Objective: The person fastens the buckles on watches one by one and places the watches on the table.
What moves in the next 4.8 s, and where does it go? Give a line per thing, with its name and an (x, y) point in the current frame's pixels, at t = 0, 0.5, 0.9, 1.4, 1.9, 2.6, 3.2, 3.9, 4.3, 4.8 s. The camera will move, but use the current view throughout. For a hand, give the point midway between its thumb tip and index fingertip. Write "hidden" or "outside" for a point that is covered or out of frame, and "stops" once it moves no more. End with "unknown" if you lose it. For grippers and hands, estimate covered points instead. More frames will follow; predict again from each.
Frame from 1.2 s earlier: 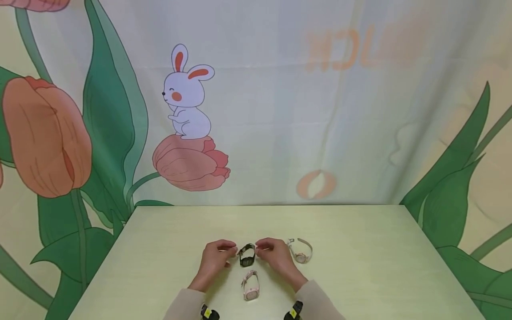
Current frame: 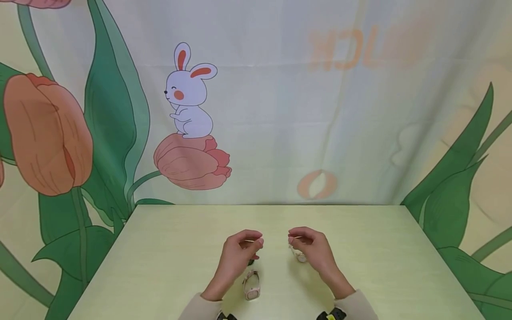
white strap round watch: (299, 253) (299, 253) (299, 253) (299, 253) (303, 252) (303, 254) (303, 254) (302, 247) (300, 244) (294, 243)
left hand: (257, 230) (270, 229) (281, 231) (283, 236) (285, 238) (285, 243) (285, 242) (282, 231) (282, 226) (276, 224)
right hand: (280, 228) (293, 228) (300, 230) (303, 235) (302, 238) (301, 243) (301, 242) (301, 226) (297, 226) (293, 224)

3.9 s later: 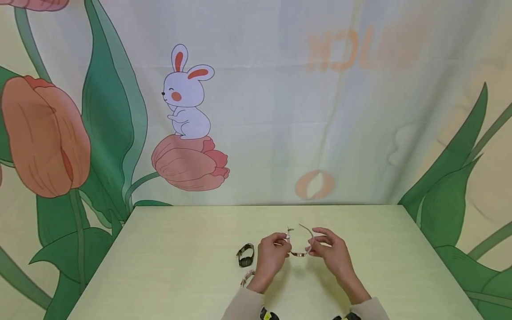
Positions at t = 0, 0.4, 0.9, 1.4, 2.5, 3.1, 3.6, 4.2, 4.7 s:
white strap round watch: (299, 246) (296, 244) (289, 244) (291, 256) (286, 240) (285, 241) (280, 243) (278, 244) (275, 247)
left hand: (280, 231) (280, 226) (274, 224) (267, 226) (275, 246) (263, 236) (260, 230) (255, 227) (256, 226)
right hand: (299, 226) (295, 226) (291, 224) (285, 223) (286, 213) (289, 214) (285, 217) (284, 219) (277, 227)

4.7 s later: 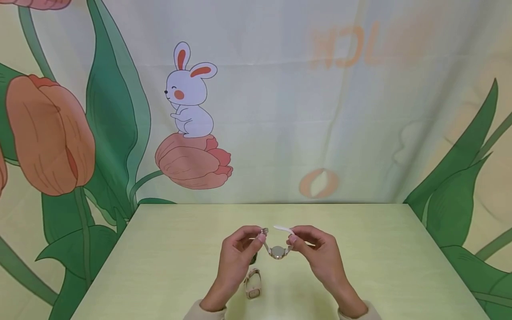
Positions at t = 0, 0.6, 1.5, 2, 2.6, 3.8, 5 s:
left hand: (259, 225) (263, 227) (271, 232) (263, 226) (267, 229) (271, 233) (276, 239)
right hand: (280, 227) (278, 233) (274, 236) (273, 238) (274, 237) (273, 237) (275, 232)

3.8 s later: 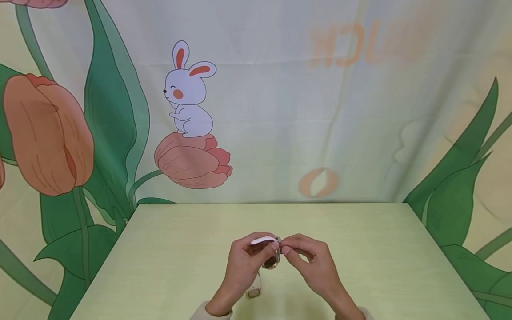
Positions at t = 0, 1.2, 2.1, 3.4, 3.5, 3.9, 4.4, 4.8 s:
white strap round watch: (270, 252) (280, 250) stops
right hand: (272, 237) (274, 231) (277, 230) (278, 229) (278, 229) (278, 228) (278, 230) (276, 232)

